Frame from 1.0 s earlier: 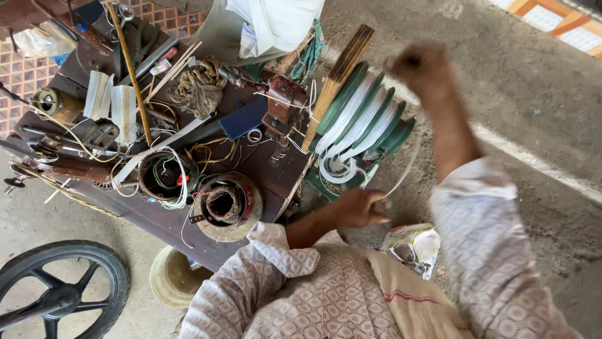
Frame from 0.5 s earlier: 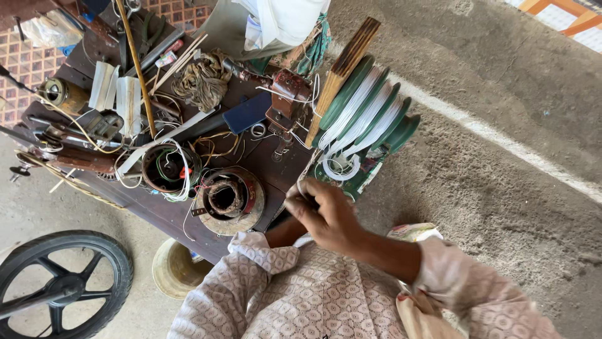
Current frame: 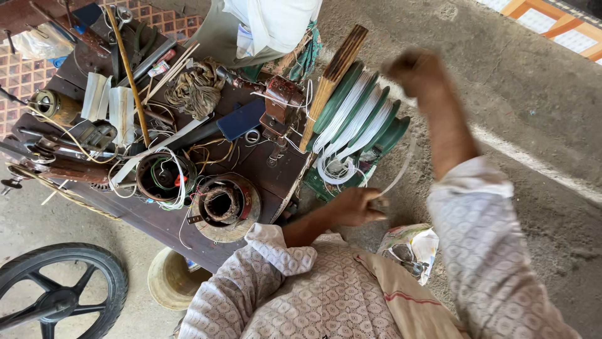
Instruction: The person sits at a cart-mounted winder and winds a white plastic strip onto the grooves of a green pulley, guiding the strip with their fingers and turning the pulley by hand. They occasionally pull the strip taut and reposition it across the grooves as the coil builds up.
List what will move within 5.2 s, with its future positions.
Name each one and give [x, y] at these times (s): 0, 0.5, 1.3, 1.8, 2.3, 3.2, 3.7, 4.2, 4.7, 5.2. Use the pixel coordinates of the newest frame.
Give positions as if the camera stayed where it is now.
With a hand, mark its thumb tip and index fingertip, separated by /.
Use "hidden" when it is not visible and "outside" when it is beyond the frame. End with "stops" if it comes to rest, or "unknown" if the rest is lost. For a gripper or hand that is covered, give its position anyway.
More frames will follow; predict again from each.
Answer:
white plastic strip: [407, 162] [305, 177] [304, 198] [322, 191] [325, 183] [366, 168] [424, 167] [367, 163] [363, 200] [314, 155]
left hand: [388, 219]/[385, 206] [379, 211]/[376, 200] [322, 209]/[305, 171] [346, 190]/[344, 158] [341, 174]/[331, 168] [298, 189]/[300, 140] [388, 266]/[413, 214] [366, 211]/[362, 196] [354, 241]/[349, 220] [378, 227]/[382, 209]
right hand: [382, 66]/[386, 71] [288, 211]/[298, 214] [281, 278]/[286, 262] [311, 233]/[318, 222] [322, 212]/[336, 210] [348, 121]/[386, 108] [373, 78]/[403, 65] [373, 58]/[378, 65] [331, 126]/[332, 138] [303, 189]/[317, 190]

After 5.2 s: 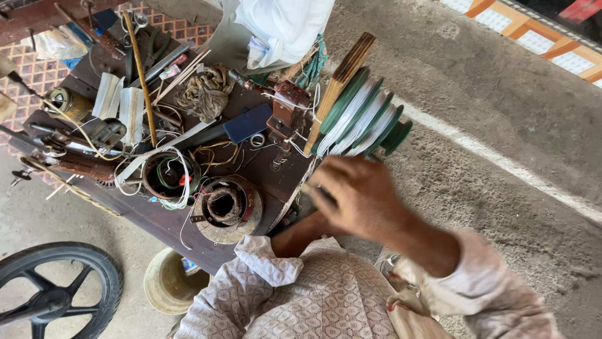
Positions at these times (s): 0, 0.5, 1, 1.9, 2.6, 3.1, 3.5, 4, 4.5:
white plastic strip: [318, 158] [362, 184] [299, 177] [313, 168] [385, 182] [302, 175] [427, 152] [327, 214] [435, 157]
left hand: [378, 233]/[382, 216] [362, 232]/[357, 231] [382, 222]/[386, 210] [354, 225]/[350, 217] [373, 232]/[370, 220] [350, 223]/[347, 210] [400, 222]/[404, 206] [344, 231]/[340, 226] [412, 228]/[415, 207]
right hand: [307, 189]/[320, 191] [353, 101]/[360, 109] [286, 204]/[295, 199] [287, 186]/[289, 190] [358, 85]/[363, 93] [285, 195]/[293, 203] [387, 65]/[401, 59] [304, 165]/[305, 173] [382, 57]/[399, 57]

